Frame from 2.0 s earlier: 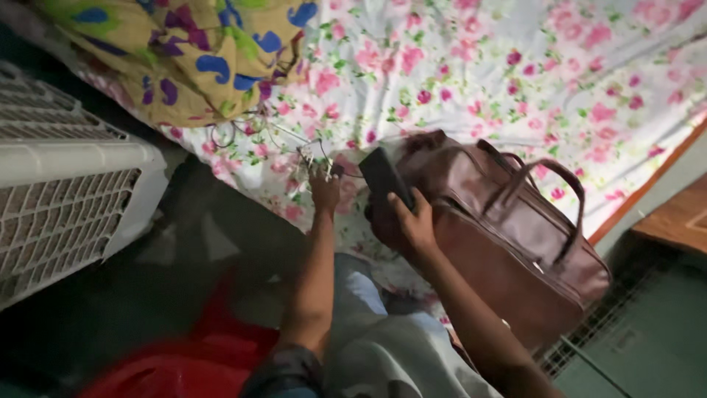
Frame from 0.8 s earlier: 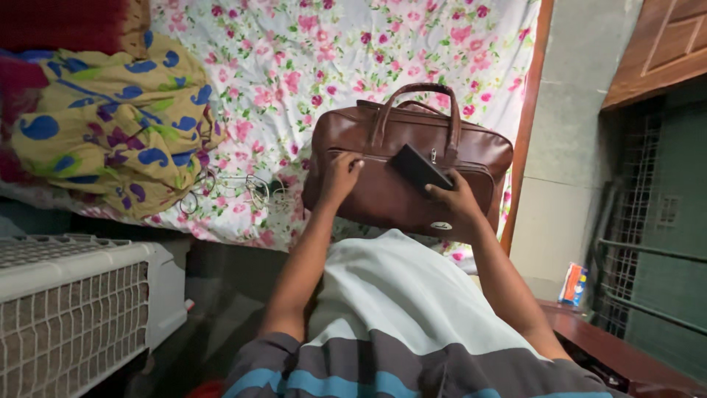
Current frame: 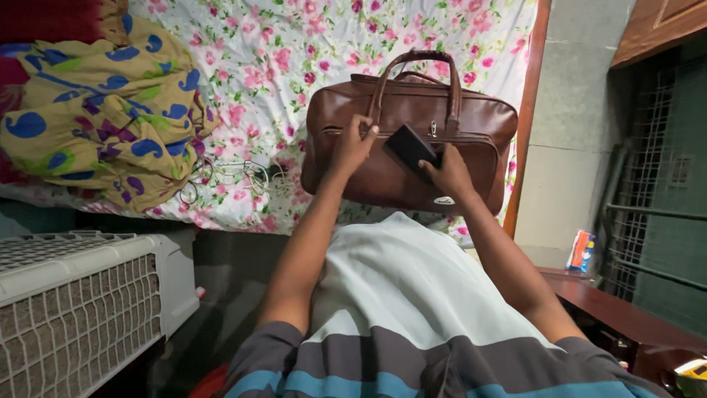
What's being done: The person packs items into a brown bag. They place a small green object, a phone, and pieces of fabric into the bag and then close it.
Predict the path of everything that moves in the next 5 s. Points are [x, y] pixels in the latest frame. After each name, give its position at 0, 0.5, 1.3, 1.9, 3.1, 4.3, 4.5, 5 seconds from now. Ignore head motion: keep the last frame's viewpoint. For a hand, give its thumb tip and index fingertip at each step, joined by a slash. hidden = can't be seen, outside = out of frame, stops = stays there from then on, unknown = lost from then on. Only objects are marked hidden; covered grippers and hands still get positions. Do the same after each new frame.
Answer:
black phone-like device: [412, 150] [410, 154] [416, 171] [407, 185] [388, 106] [392, 165] [396, 160] [388, 153]
left hand: [374, 129]/[368, 124] [407, 150]/[390, 131] [407, 163]/[395, 149] [399, 177]/[393, 159] [375, 91]/[359, 81] [385, 129]/[368, 124] [390, 118]/[375, 115] [382, 120]/[372, 116]
right hand: [420, 162]/[439, 150] [420, 152]/[429, 143] [479, 154]/[477, 150] [490, 190]/[494, 190] [438, 97]/[467, 92] [450, 145]/[461, 133] [451, 142]/[465, 132] [453, 144]/[479, 145]

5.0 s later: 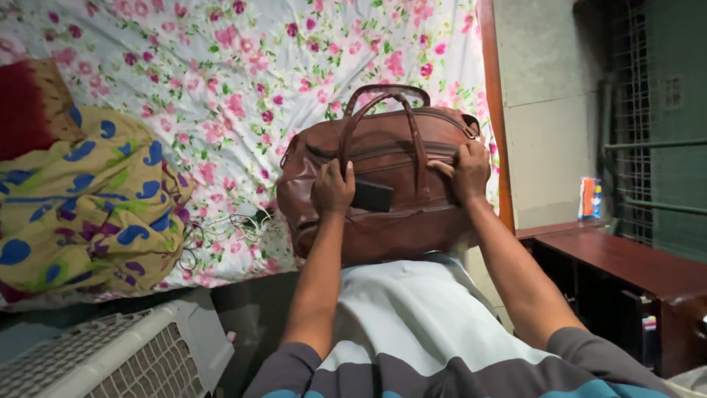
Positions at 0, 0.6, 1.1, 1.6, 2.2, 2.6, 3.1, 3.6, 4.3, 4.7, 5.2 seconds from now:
brown leather duffel bag: [381, 186] [353, 172] [366, 160] [368, 157] [361, 165] [360, 156] [354, 132] [333, 125] [322, 127] [322, 136] [322, 142]
black phone-like device: [367, 196] [315, 199] [403, 244] [404, 221] [391, 179] [396, 158] [427, 104] [343, 143] [347, 137] [345, 133] [348, 143]
left hand: [350, 165]/[339, 163] [279, 179]/[265, 180] [374, 211]/[366, 214] [371, 198]/[362, 203] [305, 194]/[294, 197] [305, 185]/[305, 197] [312, 78]/[305, 92] [279, 120]/[260, 99] [327, 208]/[314, 217] [328, 215]/[335, 222] [344, 214]/[351, 223]
right hand: [430, 165]/[458, 159] [356, 148]/[375, 139] [431, 158]/[442, 142] [408, 210]/[420, 197] [388, 170]/[402, 147] [392, 144]/[404, 106] [433, 80]/[436, 67] [351, 131]/[370, 119] [362, 127]/[377, 109] [364, 135]/[374, 110] [353, 201]/[350, 192]

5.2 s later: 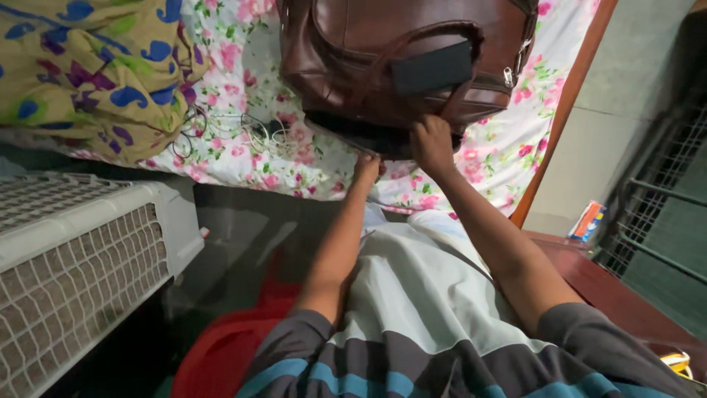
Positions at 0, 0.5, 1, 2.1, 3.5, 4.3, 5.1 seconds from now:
brown leather duffel bag: [403, 57] [419, 44] [421, 34] [416, 23] [412, 49] [418, 60] [419, 72]
black phone-like device: [432, 69] [432, 69] [453, 35] [512, 118] [478, 33] [497, 47] [497, 47]
left hand: [382, 147]/[384, 158] [377, 134]/[373, 144] [365, 138]/[359, 130] [401, 66]/[399, 35] [363, 88]/[362, 87] [346, 128]/[345, 108] [359, 147]/[361, 136]
right hand: [413, 133]/[415, 123] [427, 109]/[438, 106] [420, 73]/[437, 19] [534, 115]/[531, 116] [505, 49]/[487, 44] [388, 138]/[387, 123] [380, 142]/[380, 134]

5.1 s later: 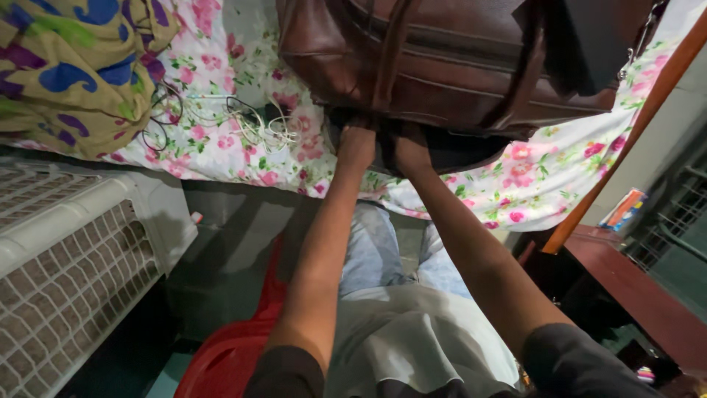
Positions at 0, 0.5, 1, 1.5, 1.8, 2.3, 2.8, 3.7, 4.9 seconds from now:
brown leather duffel bag: [453, 64] [445, 65] [444, 73] [439, 77] [439, 77] [439, 77] [439, 77] [422, 82] [422, 75]
bunch of green bangles: hidden hidden hidden [393, 165] [394, 166] [398, 157] [395, 157] [513, 203] [523, 154]
left hand: [368, 144]/[371, 130] [389, 142]/[391, 120] [386, 132]/[391, 112] [392, 142]/[389, 142] [403, 148]/[392, 147] [401, 151]/[400, 136] [398, 144]/[397, 136] [411, 129]/[393, 106] [410, 155]/[386, 145]
right hand: [394, 137]/[394, 126] [394, 147]/[401, 133] [402, 141]/[405, 123] [397, 177]/[400, 162] [395, 178]/[400, 161] [401, 171]/[409, 156] [407, 156]/[417, 139] [526, 205]/[529, 190] [501, 155]/[500, 155]

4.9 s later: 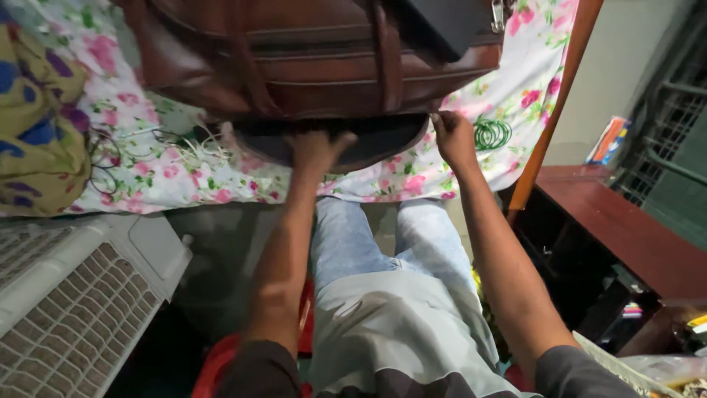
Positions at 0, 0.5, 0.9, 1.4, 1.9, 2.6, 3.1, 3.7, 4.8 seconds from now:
brown leather duffel bag: [320, 64] outside outside outside outside outside outside outside outside
black phone-like device: [440, 25] [440, 25] [440, 25] [440, 25] [440, 25] [440, 25] [440, 25] outside outside
left hand: [349, 140]/[327, 136] [338, 99]/[339, 101] [366, 97]/[363, 78] [338, 82]/[334, 80] [206, 84]/[204, 86] [79, 53]/[79, 35] outside outside outside
right hand: [434, 117]/[435, 117] [448, 101]/[446, 98] [377, 82]/[381, 80] [368, 99]/[363, 75] [365, 90]/[369, 78] [363, 49]/[377, 27] [365, 132]/[358, 126] outside [356, 10]/[369, 10]

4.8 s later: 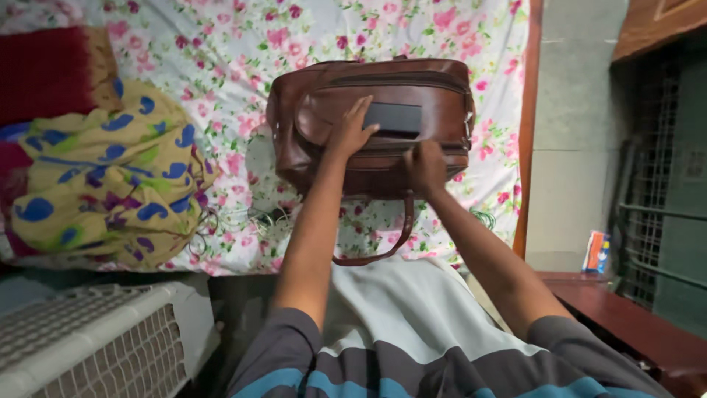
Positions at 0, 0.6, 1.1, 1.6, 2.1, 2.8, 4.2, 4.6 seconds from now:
black phone-like device: [392, 119] [392, 124] [385, 123] [378, 119] [381, 196] [400, 257] [408, 255] [449, 168]
left hand: [376, 125]/[370, 95] [334, 160]/[317, 155] [306, 157]/[300, 160] [290, 92]/[287, 89] [364, 69]/[365, 62] [484, 126]/[488, 115] [484, 226]/[487, 213] [363, 201]/[365, 215]
right hand: [410, 153]/[418, 154] [344, 144]/[346, 129] [375, 117]/[371, 109] [371, 142]/[382, 111] [385, 206]/[376, 189] [392, 266]/[398, 240] [389, 258]/[389, 241] [460, 154]/[447, 155]

